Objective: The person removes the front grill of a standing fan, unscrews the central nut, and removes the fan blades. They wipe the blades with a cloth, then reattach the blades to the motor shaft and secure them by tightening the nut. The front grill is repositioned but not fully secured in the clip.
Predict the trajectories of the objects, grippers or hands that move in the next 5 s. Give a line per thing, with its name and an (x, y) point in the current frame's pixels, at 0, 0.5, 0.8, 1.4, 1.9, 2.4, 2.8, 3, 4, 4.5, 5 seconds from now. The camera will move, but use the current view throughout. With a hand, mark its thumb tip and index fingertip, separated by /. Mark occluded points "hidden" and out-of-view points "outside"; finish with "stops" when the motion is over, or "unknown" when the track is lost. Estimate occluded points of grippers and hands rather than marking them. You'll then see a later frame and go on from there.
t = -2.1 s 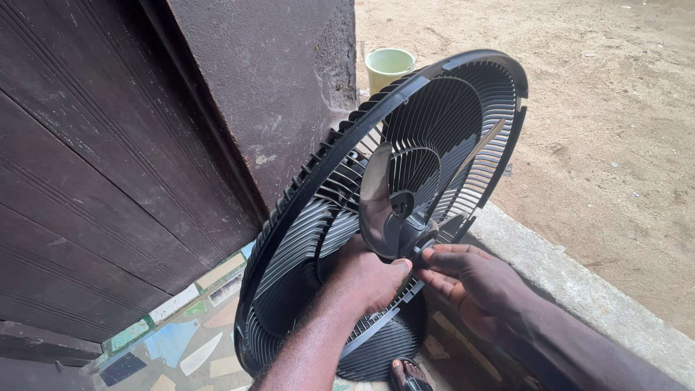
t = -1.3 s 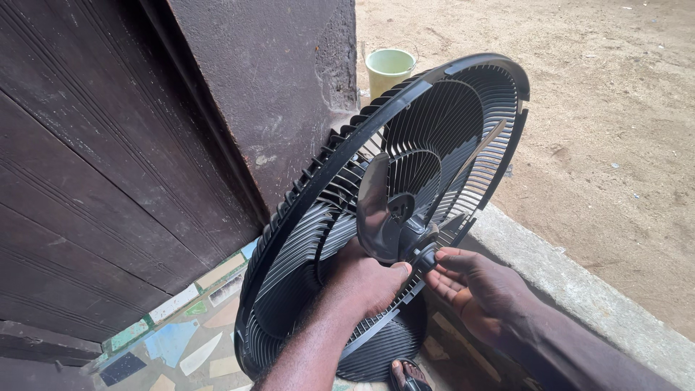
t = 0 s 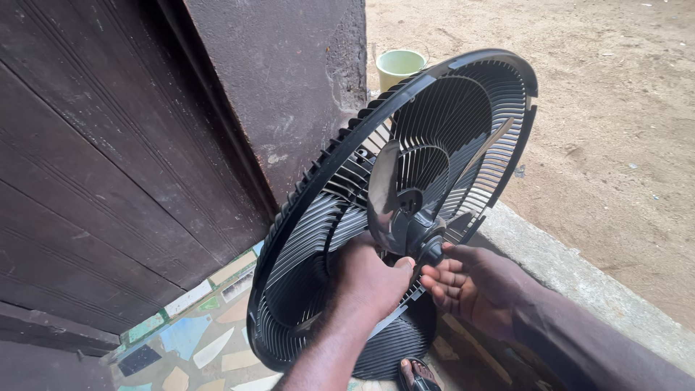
translucent fan blade assembly: (416, 230) (425, 223) (427, 214) (428, 219) (427, 217) (432, 219) (430, 220) stops
black blade nut: (432, 251) (438, 242) (449, 237) (446, 240) (442, 238) (446, 242) (443, 241) (441, 241) hidden hidden hidden
left hand: (411, 262)/(401, 250) (422, 273)/(413, 281) (448, 249)/(442, 220) (449, 273)/(421, 201) (442, 266)/(420, 196) (434, 262)/(422, 200) (412, 225)/(413, 242) (415, 240)/(409, 246) (432, 221)/(419, 219) (422, 226)/(411, 221) (437, 252)/(405, 214)
right hand: (445, 249)/(436, 264) (447, 242)/(438, 252) (458, 236)/(436, 253) (448, 237)/(441, 242) (441, 245)/(442, 246) (448, 248)/(449, 243) (449, 241)/(441, 254) (448, 240)/(442, 256) (444, 242)/(428, 256) (446, 248)/(433, 260) (443, 250)/(433, 260)

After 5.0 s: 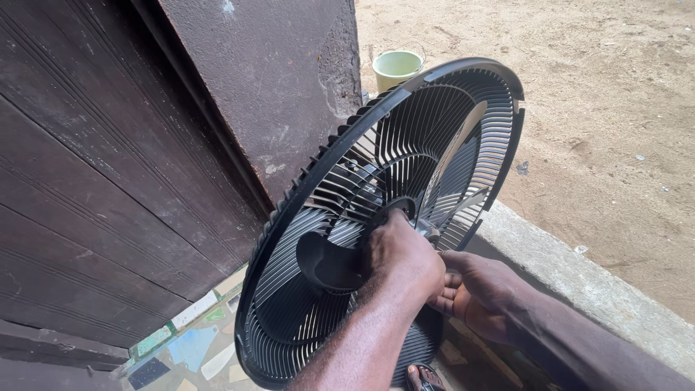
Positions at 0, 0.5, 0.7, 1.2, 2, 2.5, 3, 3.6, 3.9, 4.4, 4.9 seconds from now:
left hand: (429, 259)/(396, 222) (414, 237)/(398, 221) (436, 253)/(405, 230) (427, 256)/(407, 232) (415, 229)/(406, 229) (429, 246)/(399, 218) (429, 261)/(400, 228) (417, 268)/(395, 228) (425, 262)/(397, 227) (410, 247)/(398, 227) (419, 262)/(391, 224)
right hand: (436, 257)/(428, 266) (435, 256)/(429, 267) (439, 254)/(429, 268) (441, 251)/(429, 272) (440, 245)/(431, 262) (436, 247)/(421, 266) (435, 250)/(425, 269) (431, 266)/(425, 262) (431, 250)/(415, 272) (427, 256)/(423, 263) (427, 254)/(427, 255)

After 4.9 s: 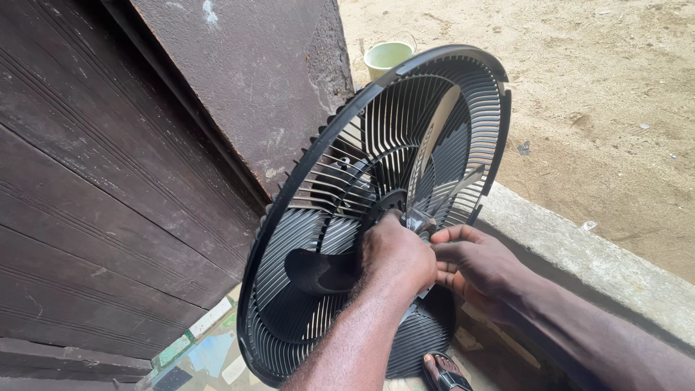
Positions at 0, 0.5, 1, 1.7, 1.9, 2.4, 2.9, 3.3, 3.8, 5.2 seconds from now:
translucent fan blade assembly: (416, 223) (418, 224) (420, 224) (420, 220) (421, 223) (419, 218) (428, 221) (423, 213) (425, 213) (433, 215)
left hand: (423, 252)/(394, 216) (396, 225)/(405, 241) (424, 248)/(402, 222) (418, 241)/(414, 228) (416, 240)/(404, 228) (437, 255)/(410, 246) (441, 238)/(411, 246) (434, 233)/(395, 227) (434, 225)/(420, 231) (439, 231)/(442, 244)
right hand: (433, 244)/(433, 245) (433, 240)/(425, 257) (442, 240)/(429, 258) (432, 238)/(435, 245) (435, 236)/(426, 251) (413, 275)/(413, 253) (432, 240)/(418, 239) (423, 248)/(425, 241) (437, 244)/(421, 245) (444, 233)/(430, 235)

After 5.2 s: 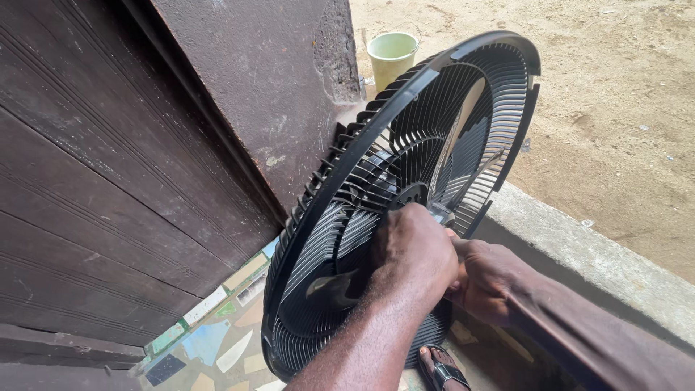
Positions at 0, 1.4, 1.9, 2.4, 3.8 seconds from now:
translucent fan blade assembly: (434, 217) (432, 214) (429, 214) (437, 212) (442, 246)
left hand: (440, 233)/(442, 247) (438, 224)/(415, 227) (438, 226)/(421, 234) (440, 237)/(432, 240) (554, 247)/(522, 232)
right hand: (443, 236)/(430, 237) (438, 241)/(428, 238) (441, 247)/(426, 249) (446, 241)/(440, 242) (499, 253)/(459, 272)

